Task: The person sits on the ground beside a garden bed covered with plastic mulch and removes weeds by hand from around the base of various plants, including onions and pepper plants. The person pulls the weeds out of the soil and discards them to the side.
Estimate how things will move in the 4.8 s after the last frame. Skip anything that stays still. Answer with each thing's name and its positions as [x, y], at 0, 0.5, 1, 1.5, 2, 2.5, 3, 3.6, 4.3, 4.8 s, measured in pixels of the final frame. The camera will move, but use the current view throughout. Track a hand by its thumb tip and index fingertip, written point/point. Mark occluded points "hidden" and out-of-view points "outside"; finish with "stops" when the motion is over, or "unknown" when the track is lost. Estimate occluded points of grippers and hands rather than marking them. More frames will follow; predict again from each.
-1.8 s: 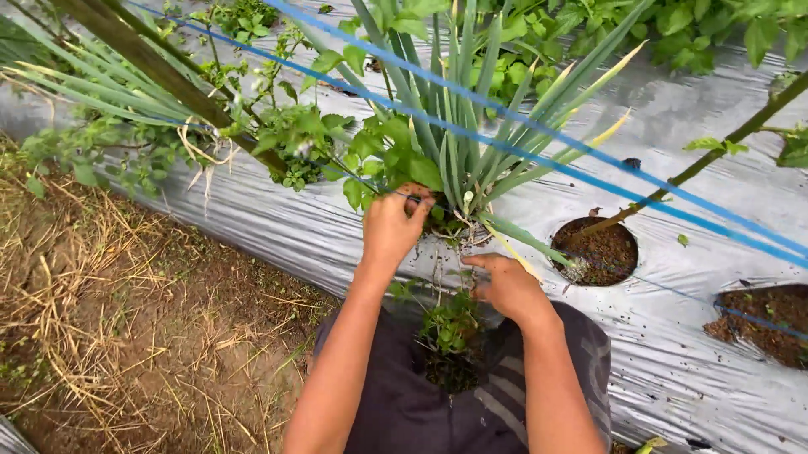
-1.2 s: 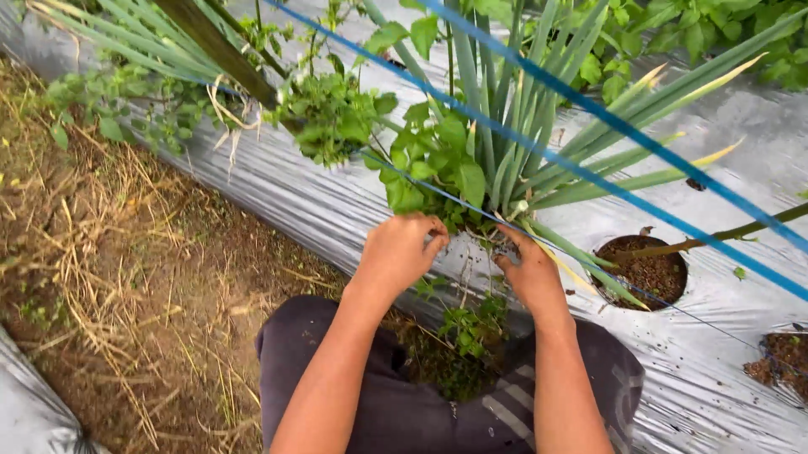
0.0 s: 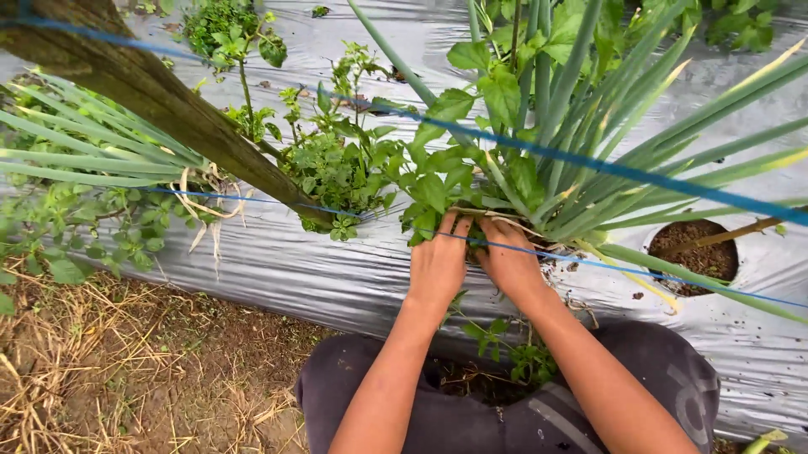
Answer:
slender small-leaved weed: [423, 174] [428, 180] [421, 191] [425, 182] [430, 186] [427, 182] [389, 205] [379, 254] stops
short leafy weed: hidden hidden hidden hidden [467, 191] [467, 191] [467, 191] [469, 207] [471, 223] [480, 231]
left hand: [455, 247]/[465, 220] [462, 238]/[470, 216] [477, 237]/[474, 234] [481, 224]/[470, 229] [484, 217]/[477, 222] [484, 213]/[476, 214] [468, 238]/[468, 235] [453, 249]/[455, 231] [464, 238]/[454, 217] [471, 235]/[466, 226]
right hand: [480, 250]/[479, 220] [499, 243]/[484, 228] [509, 253]/[493, 237] [508, 245]/[494, 232] [509, 240]/[499, 225] [504, 232]/[495, 219] [506, 253]/[492, 238] [493, 257]/[481, 233] [491, 239]/[486, 231] [492, 228]/[495, 251]

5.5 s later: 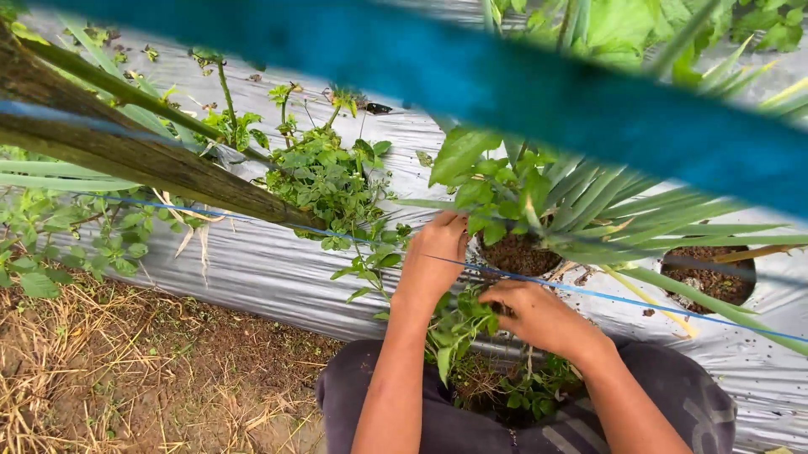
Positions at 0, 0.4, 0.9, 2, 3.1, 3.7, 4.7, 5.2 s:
tall broad-leaved weed: [505, 158] [538, 101] [458, 132] [512, 138] [385, 212] [376, 211] [390, 129] [390, 129]
left hand: [462, 232]/[467, 224] [503, 226]/[495, 222] [497, 217]/[494, 210] [499, 245]/[497, 262] [458, 271]/[461, 272] [473, 243]/[491, 270] [556, 322]/[522, 354] [619, 269]/[546, 193]
right hand: [500, 322]/[479, 303] [547, 257]/[522, 218] [551, 239]/[532, 210] [556, 232]/[535, 211] [561, 243]/[539, 220] [549, 237]/[533, 220] [614, 288]/[601, 279] [574, 277]/[562, 274]

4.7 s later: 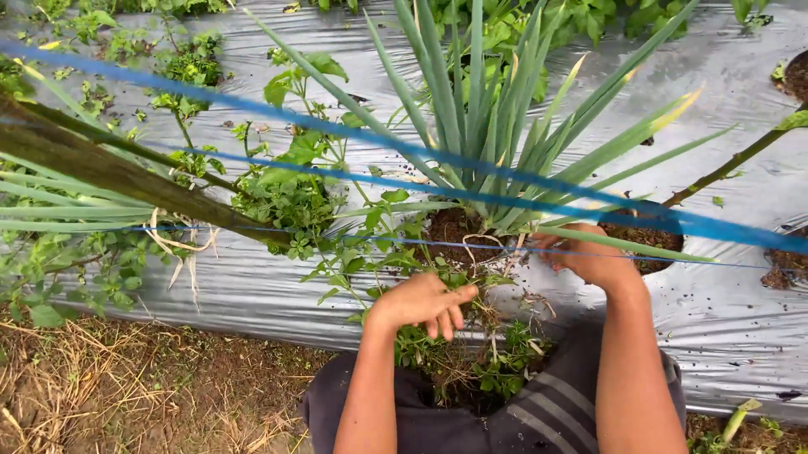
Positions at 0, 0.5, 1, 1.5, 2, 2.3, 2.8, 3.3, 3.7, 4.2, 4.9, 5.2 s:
left hand: [478, 286]/[461, 323] [532, 236]/[458, 179] [508, 201]/[451, 167] [512, 204]/[453, 172] [511, 209]/[453, 174] [523, 207]/[452, 168] [524, 206]/[452, 168] [523, 218]/[453, 167] [509, 203]/[457, 173] [533, 219]/[473, 175] [509, 212]/[467, 174] [506, 211]/[466, 171]
right hand: [540, 256]/[531, 251] [519, 257]/[509, 256] [540, 218]/[534, 202] [520, 216]/[517, 209] [558, 222]/[560, 219] [518, 238]/[512, 219] [533, 239]/[523, 232] [515, 238]/[517, 237] [550, 220]/[548, 218] [525, 231]/[514, 223] [526, 251]/[525, 252] [531, 259]/[527, 253]

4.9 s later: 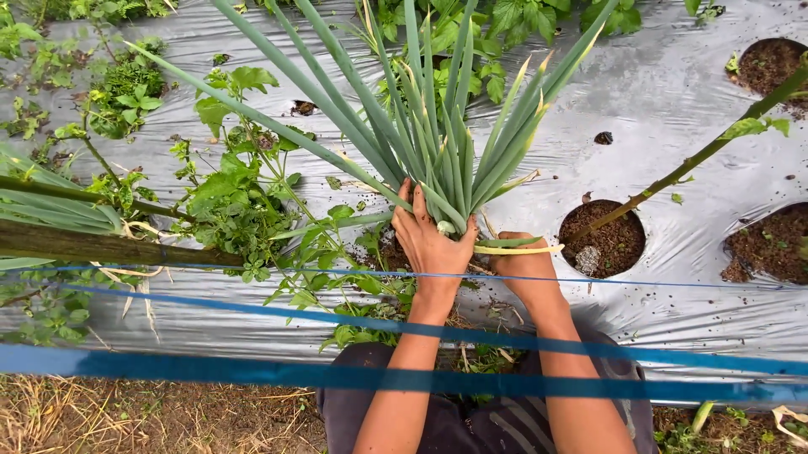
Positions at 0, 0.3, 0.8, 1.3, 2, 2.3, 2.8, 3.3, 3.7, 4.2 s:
left hand: [468, 222]/[421, 187] [466, 221]/[420, 184] [461, 219]/[416, 184] [478, 225]/[421, 187] [464, 226]/[418, 186] [483, 230]/[411, 178] [477, 231]/[420, 179] stops
right hand: [492, 257]/[491, 259] [496, 265]/[493, 260] [509, 281]/[511, 265] [483, 258]/[486, 239] [538, 217]/[535, 226] [491, 270]/[493, 264] [474, 271]/[471, 267] [476, 257]/[468, 265] [469, 269]/[471, 299] [475, 273]/[490, 307]

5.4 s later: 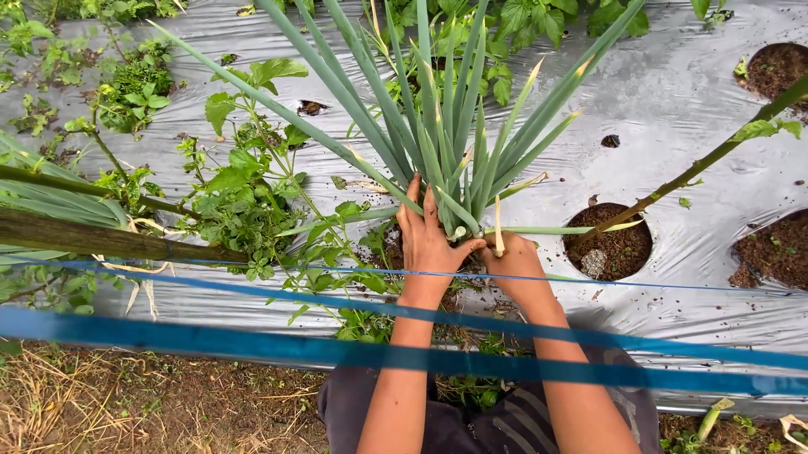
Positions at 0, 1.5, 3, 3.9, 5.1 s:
yellow withered onion leaf: [499, 230] [499, 230] hidden [467, 282] [427, 345]
green onion leaf: hidden [572, 257] [568, 239] [580, 233] [504, 284]
left hand: [481, 242]/[431, 180] [478, 233]/[432, 181] [489, 233]/[443, 180] [472, 240]/[440, 187] [415, 266]/[414, 261]
right hand: [486, 250]/[478, 249] [495, 237]/[486, 224] [494, 242]/[491, 238] [508, 257]/[496, 236] [449, 326]/[430, 308]

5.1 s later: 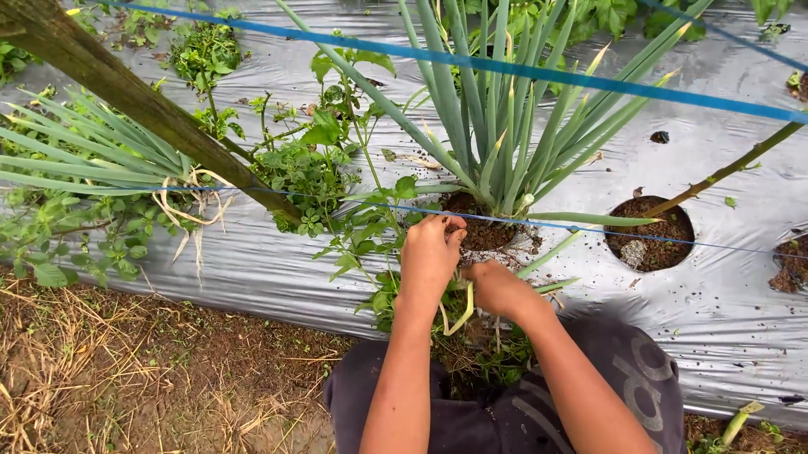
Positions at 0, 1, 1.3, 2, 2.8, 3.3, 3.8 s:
yellow withered onion leaf: [461, 315] [476, 340] stops
green onion leaf: [548, 256] [532, 287] stops
left hand: [461, 233]/[460, 229] [533, 216]/[534, 169] [520, 214]/[526, 168] [527, 215]/[534, 169] [535, 233]/[535, 235] [521, 208]/[521, 199] [521, 211]/[524, 209]
right hand: [485, 297]/[466, 281] [527, 205]/[519, 187] [526, 198]/[520, 198] [561, 186]/[558, 186] [598, 193]/[582, 215] [653, 253]/[623, 243] [531, 236]/[542, 222]

